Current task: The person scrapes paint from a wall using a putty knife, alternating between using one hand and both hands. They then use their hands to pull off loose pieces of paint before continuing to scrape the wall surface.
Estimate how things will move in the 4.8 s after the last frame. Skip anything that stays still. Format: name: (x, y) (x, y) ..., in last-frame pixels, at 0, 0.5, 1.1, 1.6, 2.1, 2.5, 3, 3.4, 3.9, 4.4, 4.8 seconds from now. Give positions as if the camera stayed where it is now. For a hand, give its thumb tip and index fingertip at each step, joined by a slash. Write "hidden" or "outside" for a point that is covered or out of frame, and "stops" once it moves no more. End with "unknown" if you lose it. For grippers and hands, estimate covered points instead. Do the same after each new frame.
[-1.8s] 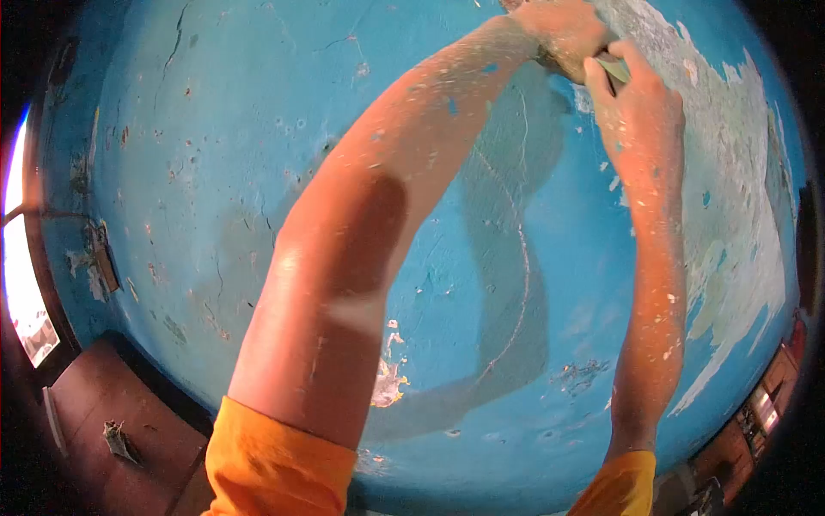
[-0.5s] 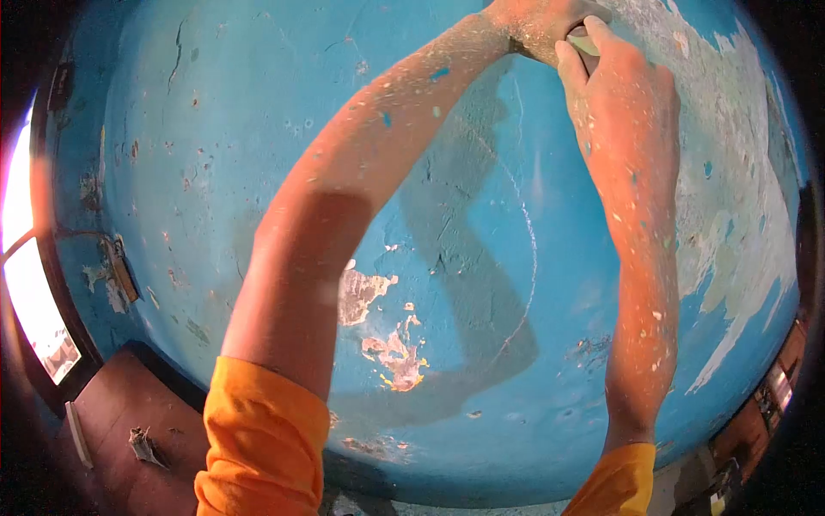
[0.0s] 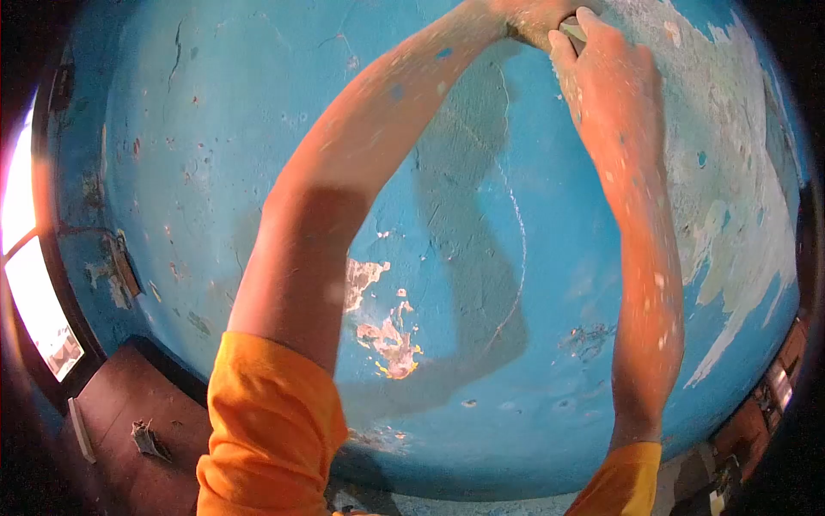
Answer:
metal putty knife: (571, 28) (575, 32) (551, 23) (590, 76) (685, 110) (662, 103) (634, 93) (634, 83) (635, 90) (623, 66) (542, 53)
left hand: (578, 53)/(592, 20) (578, 52)/(582, 20) (566, 38)/(567, 6) (605, 84)/(602, 52) (672, 114)/(665, 84) (655, 99)/(646, 76) (632, 75)/(629, 57) (635, 85)/(636, 60) (634, 88)/(639, 59) (624, 63)/(633, 27) (581, 381)/(574, 376)
right hand: (557, 29)/(583, 23) (582, 46)/(599, 51) (570, 31)/(584, 34) (601, 87)/(619, 82) (679, 120)/(686, 99) (661, 126)/(670, 109) (641, 109)/(652, 85) (649, 106)/(655, 84) (633, 111)/(639, 82) (631, 87)/(633, 53) (569, 66)/(557, 34)

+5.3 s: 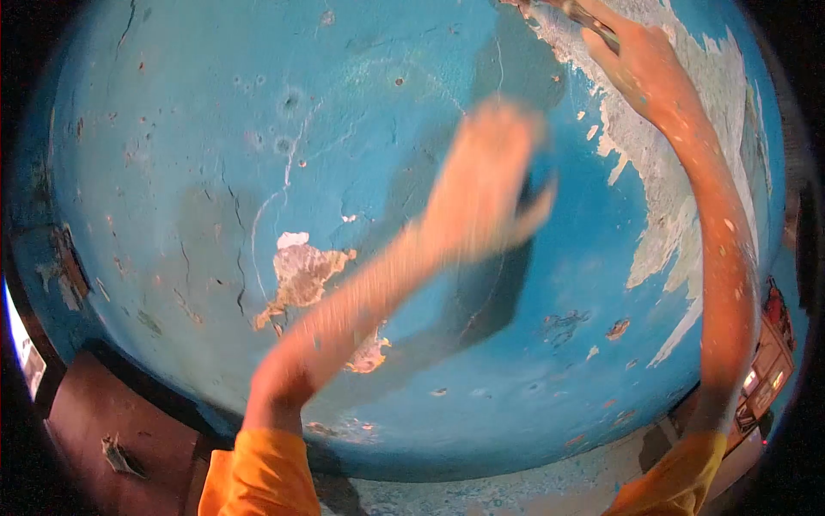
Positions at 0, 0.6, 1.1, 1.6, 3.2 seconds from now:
metal putty knife: (571, 10) (590, 34) (548, 29) outside (419, 3)
left hand: (543, 179)/(543, 143) outside outside outside outside
right hand: (607, 48)/(593, 9) (593, 50)/(584, 16) (587, 82)/(572, 35) (552, 47)/(538, 4) outside

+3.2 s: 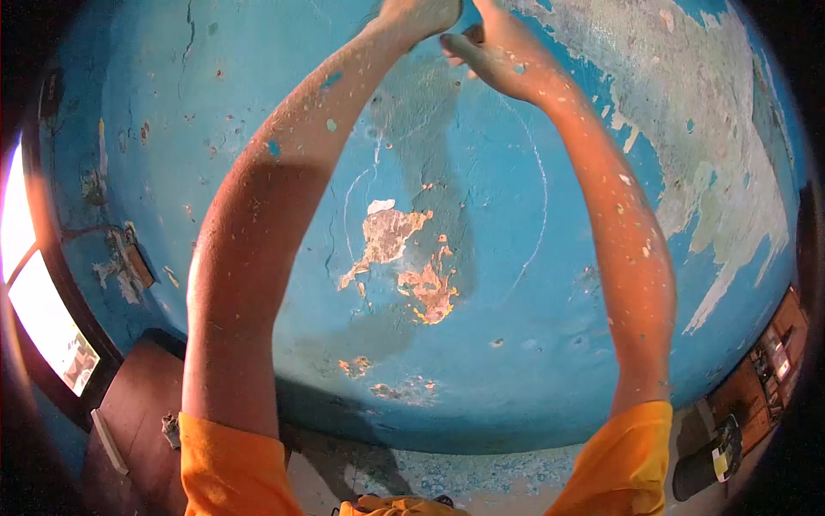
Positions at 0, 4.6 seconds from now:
metal putty knife: (469, 31) (526, 14)
right hand: (451, 23)/outside (613, 32)/(641, 29)

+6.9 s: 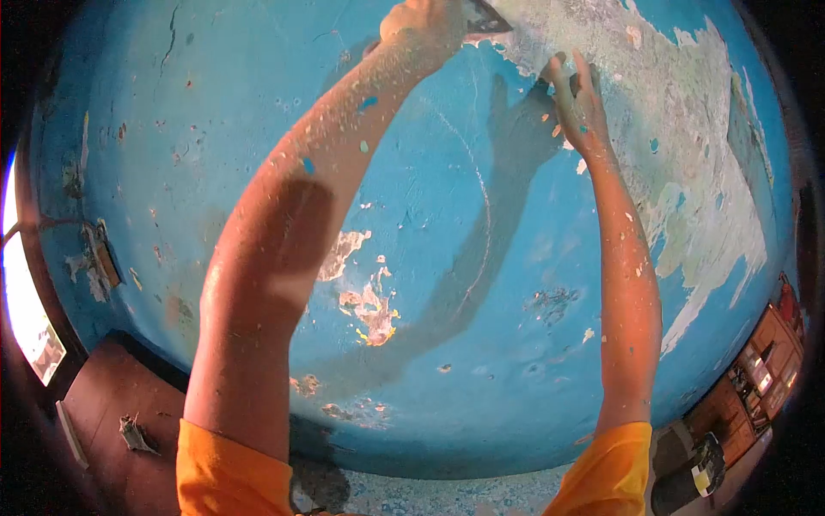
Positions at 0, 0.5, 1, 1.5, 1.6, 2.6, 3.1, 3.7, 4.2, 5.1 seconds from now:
metal putty knife: (478, 17) outside (466, 26) (487, 20) (484, 19) (497, 9) (500, 12) outside (473, 24) (448, 36)
left hand: (451, 13)/(440, 17) outside (446, 41)/(435, 24) (458, 19)/(445, 25) (473, 16)/(454, 20) outside (497, 0)/(475, 16) (424, 17)/outside (420, 15)/outside (406, 31)/outside
right hand: (553, 62)/(581, 52) (535, 63)/(571, 47) (539, 67)/(569, 50) (535, 71)/(567, 47) (517, 63)/(549, 40) (495, 9)/(498, 5) (497, 8)/(505, 3) outside (507, 65)/(512, 39) (454, 72)/(466, 43)

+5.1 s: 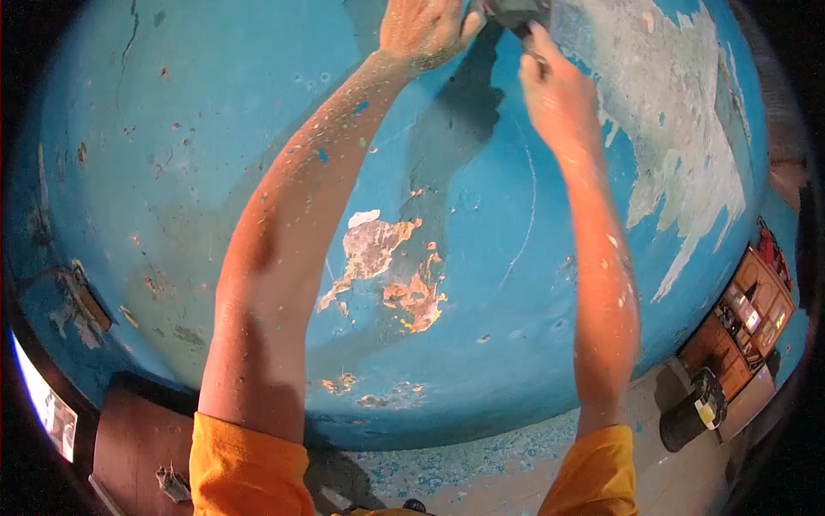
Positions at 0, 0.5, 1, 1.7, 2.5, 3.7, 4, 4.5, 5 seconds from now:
metal putty knife: (520, 15) (511, 14) (545, 39) (533, 24) (560, 28) (569, 32) (558, 5) (564, 24) (554, 8)
left hand: (478, 4)/outside (463, 5)/outside (467, 8)/outside (560, 63)/(567, 51) (570, 48)/(566, 25) (564, 45)/(575, 19) (547, 23)/outside (568, 58)/(574, 24) (550, 25)/(570, 1)
right hand: (529, 55)/(535, 25) (511, 25)/(515, 1) (559, 72)/(558, 45) (569, 73)/(571, 76) (550, 37)/(549, 40) (602, 38)/(576, 41) (563, 11)/outside (559, 38)/(554, 17) (563, 17)/(549, 15)

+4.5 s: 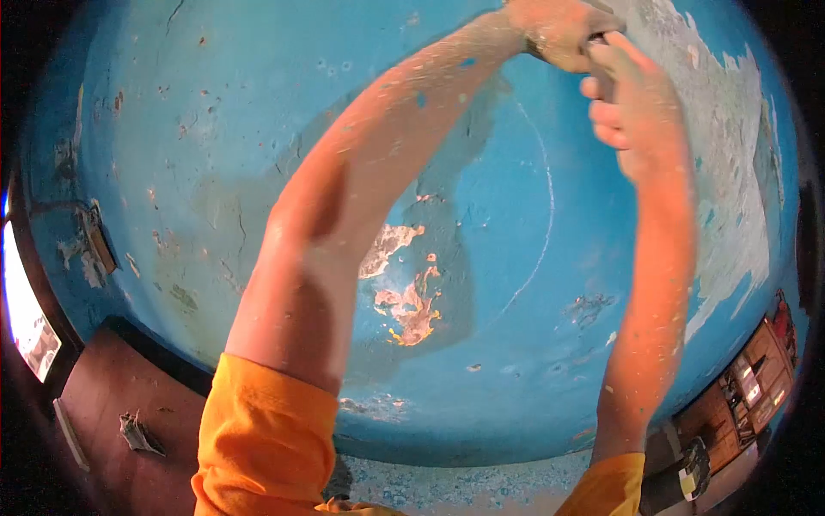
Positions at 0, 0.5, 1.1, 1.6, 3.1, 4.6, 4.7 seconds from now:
metal putty knife: (597, 35) (590, 20) (585, 5) outside hidden outside outside
left hand: (601, 74)/(609, 39) (587, 42)/(609, 19) (579, 17)/outside (596, 17)/outside (639, 6)/outside (618, 11)/outside (629, 18)/outside
right hand: (586, 43)/(587, 27) (595, 26)/(582, 24) (600, 1)/(593, 5) outside outside/(658, 8) outside (642, 3)/(641, 4)

